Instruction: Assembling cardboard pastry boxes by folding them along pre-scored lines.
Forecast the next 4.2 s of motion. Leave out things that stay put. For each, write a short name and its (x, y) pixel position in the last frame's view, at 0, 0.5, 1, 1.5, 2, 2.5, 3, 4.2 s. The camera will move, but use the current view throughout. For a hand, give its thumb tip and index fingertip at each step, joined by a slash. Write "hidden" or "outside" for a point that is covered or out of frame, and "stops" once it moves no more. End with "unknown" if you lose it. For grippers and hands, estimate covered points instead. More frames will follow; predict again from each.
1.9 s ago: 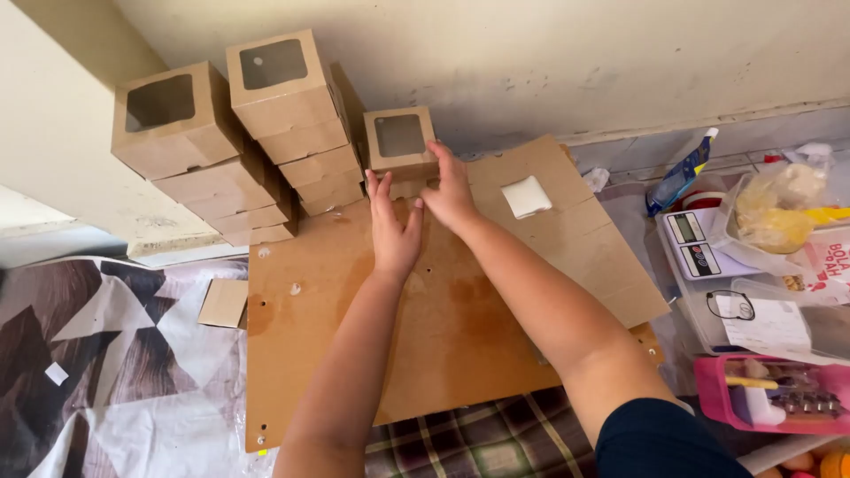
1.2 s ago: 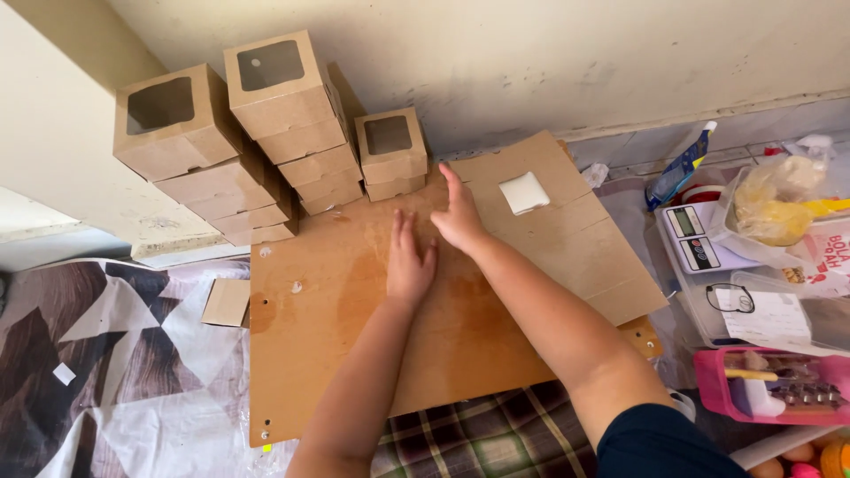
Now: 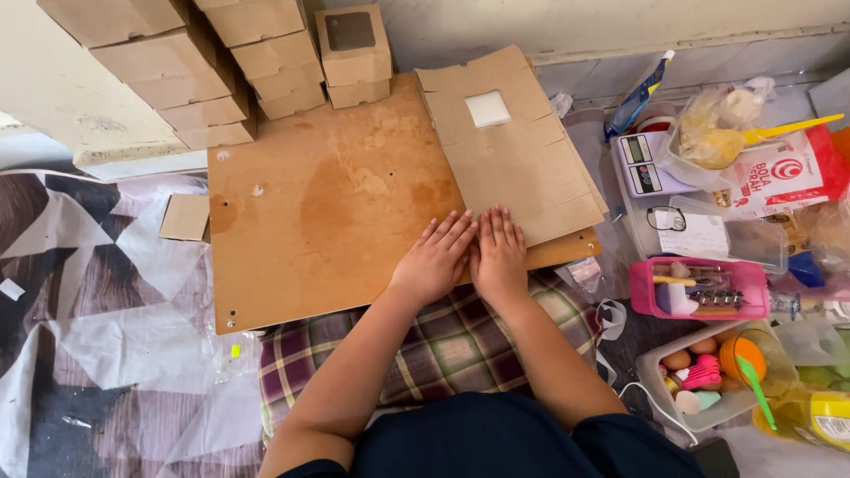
flat windowed cardboard box blank: hidden hidden (476, 181) (413, 218) (378, 226) (347, 221) (376, 224) (431, 217)
flat windowed cardboard box blank: (507, 149) (504, 163) (476, 184) (410, 223) (372, 233) (339, 230) hidden (366, 262)
left hand: (466, 260)/(475, 224) (461, 256)/(473, 234) (446, 271)/(448, 264) (376, 302)/(375, 304) (353, 318)/(338, 295) (420, 344)/(398, 304) (419, 338)/(407, 298) (328, 294)/(358, 285)
right hand: (473, 250)/(484, 214) (472, 266)/(476, 230) (454, 292)/(449, 258) (435, 321)/(410, 290) (438, 310)/(412, 280) (414, 322)/(404, 299) (419, 310)/(402, 299) (413, 333)/(399, 322)

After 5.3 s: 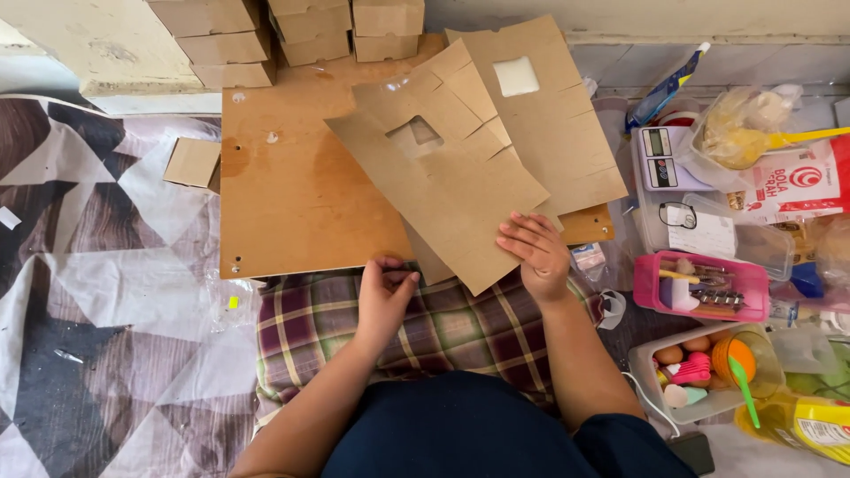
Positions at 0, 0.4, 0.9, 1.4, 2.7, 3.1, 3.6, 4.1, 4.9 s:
flat windowed cardboard box blank: (432, 252) (414, 235) (418, 195) (407, 197) (393, 192) (396, 186) (399, 176) (406, 173) (388, 168)
flat windowed cardboard box blank: (445, 170) (459, 168) (527, 120) (532, 119) stops
left hand: (415, 276)/(397, 262) (408, 283)/(402, 248) (374, 306)/(371, 270) (366, 311)/(361, 274) (418, 342)/(414, 260) (456, 300)/(453, 248) (453, 300)/(447, 237) (419, 274)/(434, 246) (413, 243)/(420, 204)
right hand: (513, 244)/(493, 242) (522, 243)/(506, 240) (556, 204)/(530, 192) (566, 205)/(549, 198) (413, 298)/(408, 259) (444, 270)/(418, 263) (408, 289)/(390, 285) (399, 306)/(384, 309) (399, 316)/(387, 318)

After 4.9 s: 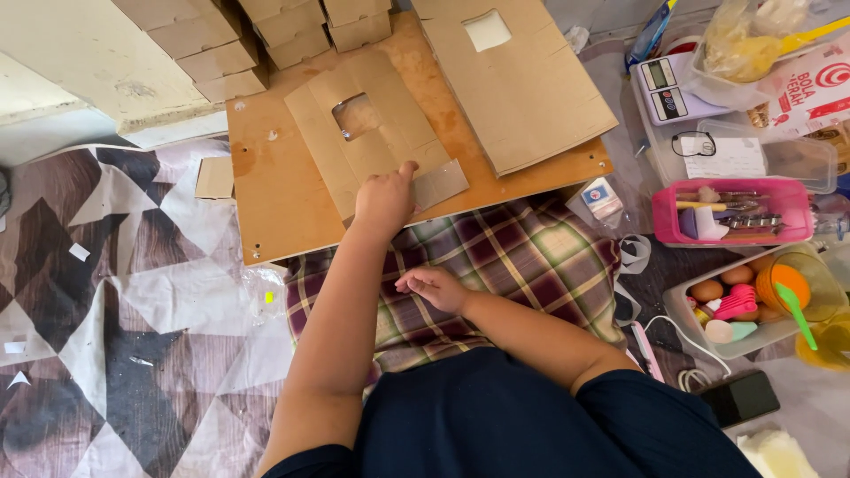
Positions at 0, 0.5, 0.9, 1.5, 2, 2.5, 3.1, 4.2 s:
left hand: (412, 211)/(410, 172) (416, 216)/(413, 207) (409, 230)/(416, 212) (408, 229)/(408, 215) stops
right hand: (406, 280)/(397, 285) (433, 233)/(422, 218) (435, 230)/(419, 208) (432, 224)/(416, 209) stops

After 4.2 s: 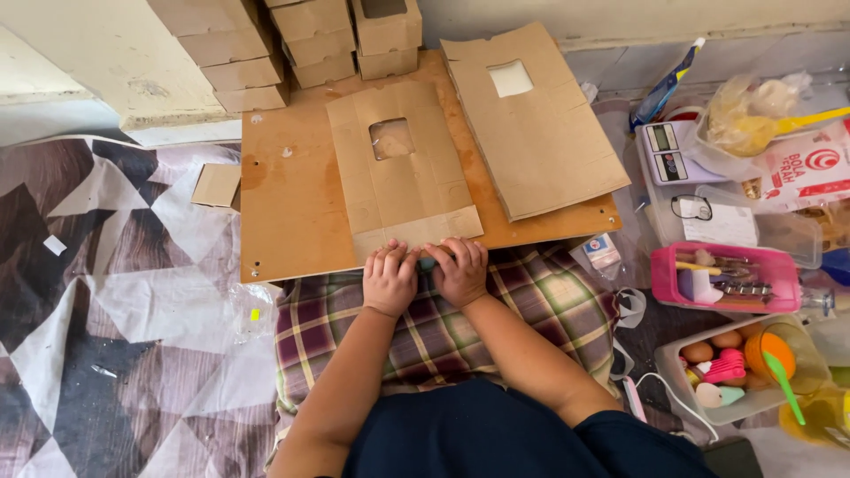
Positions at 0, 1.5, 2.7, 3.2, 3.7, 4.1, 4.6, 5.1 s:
flat windowed cardboard box blank: (401, 169) (392, 169) (390, 170) (391, 168) (389, 171) (393, 179) (396, 193) (407, 212)
left hand: (412, 260)/(418, 249) (383, 269)/(386, 258) (389, 267)/(394, 252) (399, 274)/(395, 251) (390, 267)/(372, 236) (387, 284)/(383, 282) (333, 278)/(358, 231) (349, 263)/(378, 242)
right hand: (440, 258)/(424, 244) (455, 266)/(443, 240) (448, 275)/(440, 243) (445, 277)/(444, 244) (447, 268)/(453, 247) (474, 230)/(453, 220) (444, 247)/(428, 239) (494, 270)/(448, 237)

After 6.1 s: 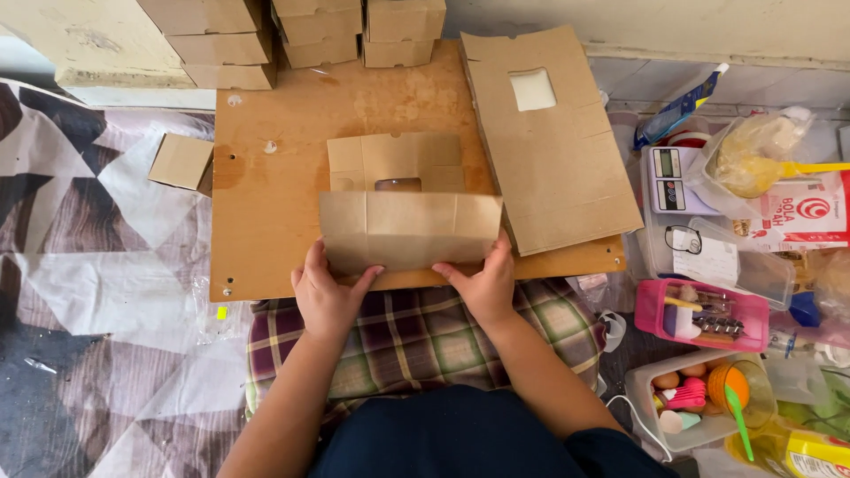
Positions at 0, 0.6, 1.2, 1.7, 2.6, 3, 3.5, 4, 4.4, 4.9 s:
flat windowed cardboard box blank: (405, 212) (398, 204) stops
left hand: (379, 268)/(318, 243) (382, 263)/(324, 233) (397, 283)/(403, 273) (408, 284)/(399, 273) (397, 272)/(367, 251) (399, 278)/(375, 252) (397, 279)/(383, 261) (379, 280)/(372, 253) (376, 275)/(369, 244) (366, 275)/(371, 249)
right hand: (431, 266)/(491, 223) (430, 259)/(486, 211) (422, 262)/(425, 253) (415, 264)/(425, 251) (416, 272)/(434, 258) (409, 275)/(424, 265) (402, 275)/(419, 264) (416, 277)/(425, 269) (413, 275)/(427, 264) (426, 270)/(436, 260)

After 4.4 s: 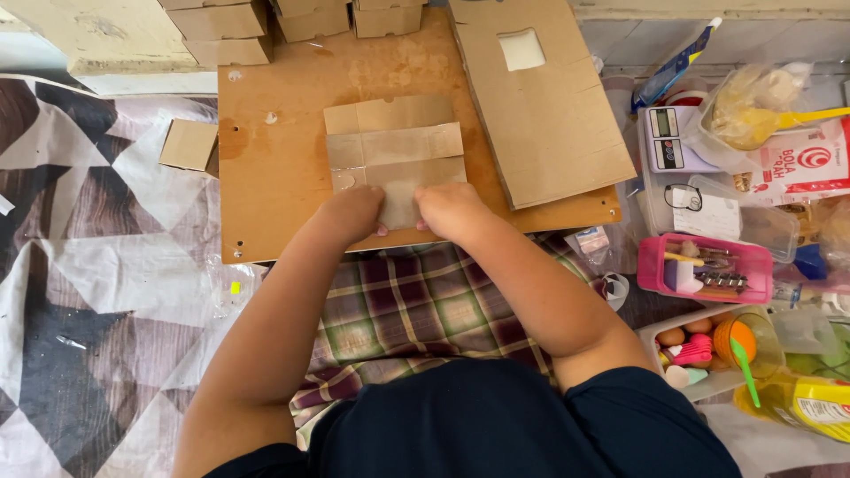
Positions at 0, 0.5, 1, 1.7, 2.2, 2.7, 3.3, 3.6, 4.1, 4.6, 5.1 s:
left hand: (382, 237)/(373, 208) (372, 241)/(376, 216) (390, 237)/(379, 220) (402, 234)/(380, 217) (363, 196)/(334, 194) (352, 204)/(327, 185) (342, 207)/(342, 204) (331, 205)/(345, 207) (362, 216)/(353, 183) (353, 272)/(332, 281) (369, 252)/(356, 256)
right hand: (416, 235)/(430, 224) (429, 231)/(438, 221) (432, 231)/(439, 222) (408, 229)/(429, 218) (419, 214)/(436, 199) (458, 192)/(497, 149) (483, 182)/(482, 165) (500, 189)/(494, 172) (411, 267)/(405, 239) (406, 267)/(387, 239) (404, 268)/(390, 241)

